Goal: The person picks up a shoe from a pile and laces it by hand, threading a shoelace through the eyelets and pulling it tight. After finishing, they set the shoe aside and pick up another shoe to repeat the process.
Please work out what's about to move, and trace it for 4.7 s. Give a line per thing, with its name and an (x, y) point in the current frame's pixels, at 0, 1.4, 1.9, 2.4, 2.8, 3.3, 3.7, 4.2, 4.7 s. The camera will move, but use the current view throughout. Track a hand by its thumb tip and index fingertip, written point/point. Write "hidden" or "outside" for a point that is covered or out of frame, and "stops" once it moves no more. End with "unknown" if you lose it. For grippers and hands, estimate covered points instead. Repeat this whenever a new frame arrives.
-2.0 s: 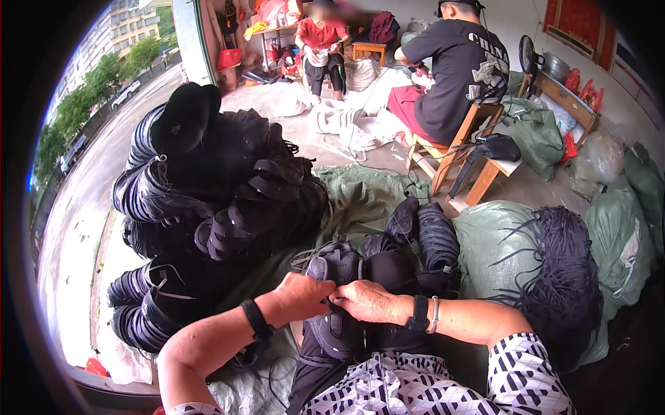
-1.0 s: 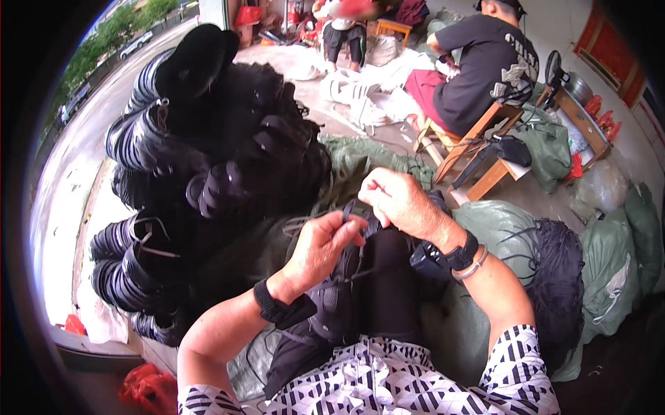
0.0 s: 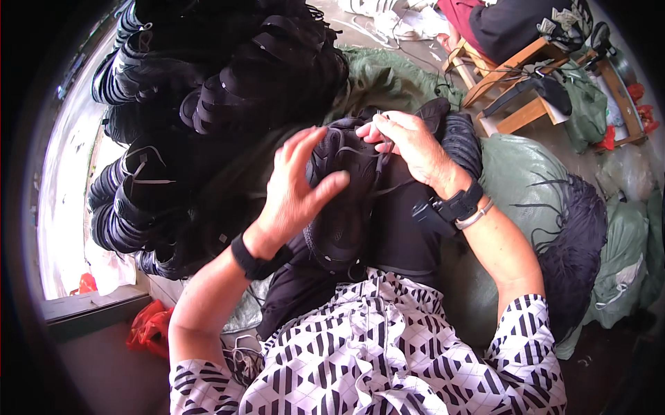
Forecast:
black mesh sneaker: (341, 197) (340, 173) (343, 173) (340, 175) (336, 181) (336, 181) (334, 174) stops
dark flat shoelace: (376, 156) (372, 153) (396, 134) (433, 106) (426, 118) (378, 159) (366, 167) (370, 190) (375, 178)
left hand: (343, 177)/(324, 133) (348, 222)/(315, 150) (353, 217)/(317, 149) (346, 189)/(337, 122) (376, 141)/(384, 161) (346, 170)/(352, 156) (331, 203)/(330, 178) (331, 204)/(329, 191) (351, 215)/(341, 205)

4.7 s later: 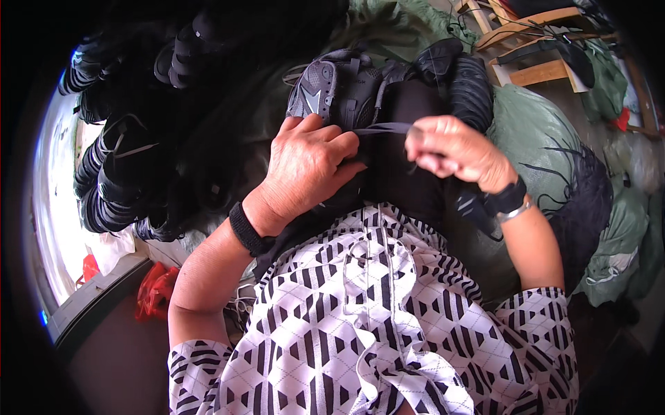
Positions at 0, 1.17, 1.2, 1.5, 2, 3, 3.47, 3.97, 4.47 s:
black mesh sneaker: (338, 122) (336, 128) (336, 127) (332, 124) (331, 122) (334, 131) (338, 125) (335, 127) (332, 135)
dark flat shoelace: (382, 128) (361, 79) (362, 72) (363, 60) (359, 52) (359, 64) (393, 65) (377, 77) (371, 90)
left hand: (354, 167)/(342, 157) (338, 167)/(319, 129) (337, 167)/(329, 131) (343, 158)/(348, 141) (338, 147)/(341, 140) (316, 137)/(311, 127) (347, 174)/(323, 121) (348, 130)/(344, 119) (342, 117)/(344, 115)
right hand: (412, 133)/(414, 154) (376, 16)/(390, 50) (380, 7)/(392, 43) outside/(413, 20) (383, 25)/(403, 42) (378, 7)/(386, 38) outside (435, 24)/(462, 13) (416, 73)/(455, 53)

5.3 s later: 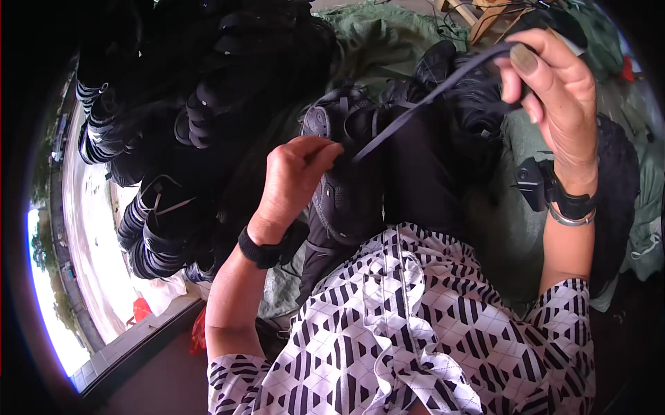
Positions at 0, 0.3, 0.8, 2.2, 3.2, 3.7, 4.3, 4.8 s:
dark flat shoelace: (410, 112) (403, 125) (428, 143) (349, 163) (354, 166) (345, 169) (354, 170) (357, 168)
left hand: (330, 150)/(332, 148) (362, 159)/(347, 157) (339, 149)/(345, 139) (162, 159)/(163, 153) (311, 154)/(321, 146) (288, 180)/(297, 169) (320, 177)/(323, 177) (327, 172)/(333, 180)
right hand: (518, 52)/(497, 52) (453, 135)/(451, 100) (541, 131)/(522, 107) (510, 127)/(504, 138) (390, 124)/(385, 116) (386, 164)/(388, 166) (381, 162)/(390, 164) (380, 156)/(389, 157)

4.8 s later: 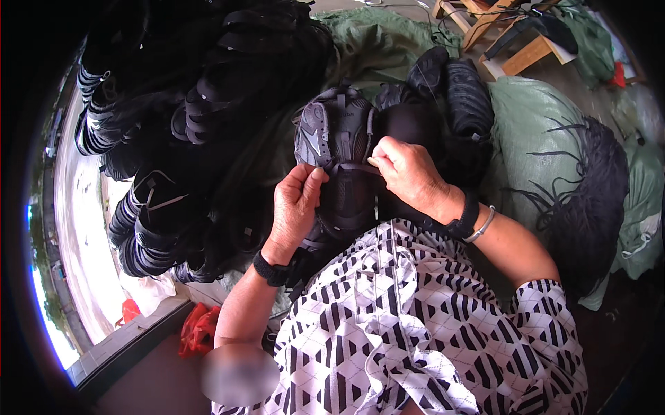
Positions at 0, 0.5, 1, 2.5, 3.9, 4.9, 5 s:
black mesh sneaker: (339, 159) (336, 157) (339, 158) (366, 157) (325, 168) (339, 166) (341, 164)
dark flat shoelace: (351, 167) (358, 170) (360, 174) (381, 172) (334, 173) (324, 167) (322, 163)
left hand: (321, 171)/(327, 179) (354, 194)/(353, 191) (359, 199)/(357, 196) (379, 200)/(374, 195) (314, 178)/(308, 184) (320, 175)/(314, 143) (316, 175)/(321, 141)
right hand: (373, 156)/(382, 157) (379, 161)/(375, 154) (385, 168)/(381, 161) (392, 156)/(395, 157) (329, 156)/(322, 154) (340, 165)/(340, 167) (338, 168)/(335, 168)

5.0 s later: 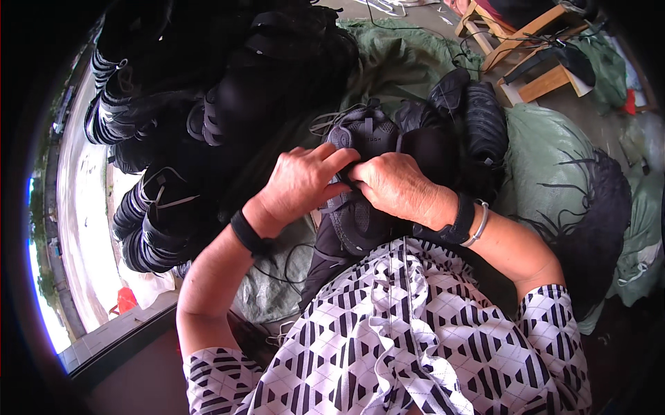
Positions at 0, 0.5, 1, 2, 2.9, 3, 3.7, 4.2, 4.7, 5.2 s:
dark flat shoelace: (349, 178) (356, 167) (352, 175) (356, 175) (365, 178) (366, 177) (394, 170) (371, 177) (375, 179) (370, 178)
left hand: (342, 190)/(352, 157) (349, 181)/(345, 170) (401, 173)/(393, 181) (217, 149)/(227, 141) (318, 199)/(319, 187) (316, 192)/(317, 180) (356, 178)/(343, 165) (336, 192)/(324, 194) (289, 143)/(293, 150) (257, 141)/(256, 155)
right hand: (363, 184)/(361, 184) (370, 154)/(371, 149) (368, 143)/(365, 143) (513, 133)/(505, 135) (406, 234)/(405, 231) (403, 232)/(401, 229) (478, 134)/(471, 139) (405, 197)/(397, 206) (416, 177)/(413, 171) (400, 186)/(399, 192)

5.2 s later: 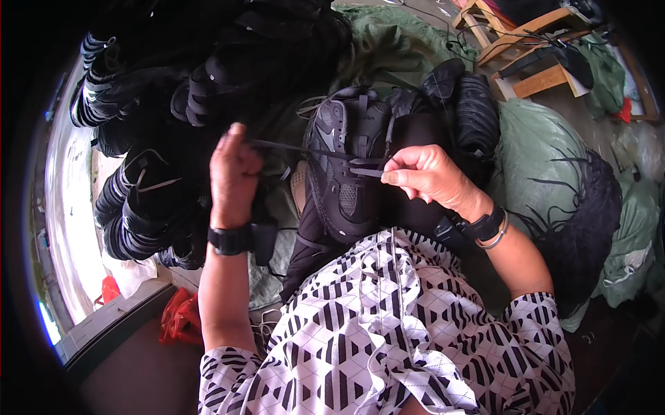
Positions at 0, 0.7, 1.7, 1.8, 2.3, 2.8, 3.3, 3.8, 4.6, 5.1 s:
dark flat shoelace: (355, 164) (352, 171) (354, 175) (353, 176) (354, 176) (355, 177) (349, 173) (352, 175) (348, 146) (340, 144)
left hand: (239, 123)/(238, 137) (240, 167)/(250, 179) (320, 170)/(320, 182) (321, 168)/(321, 183) (323, 163)/(325, 178) (330, 160)/(324, 166) (326, 162)/(339, 143) (348, 167)/(337, 155) (346, 108)/(350, 121) (344, 114)/(349, 121)
right hand: (387, 173)/(386, 179) (468, 156)/(456, 160) (387, 168)/(395, 169) (388, 166)/(399, 169) (389, 163)/(391, 166) (393, 164)/(393, 161) (392, 161)/(386, 157) (385, 163)/(385, 162) (375, 130)/(384, 131) (341, 148)/(334, 146)

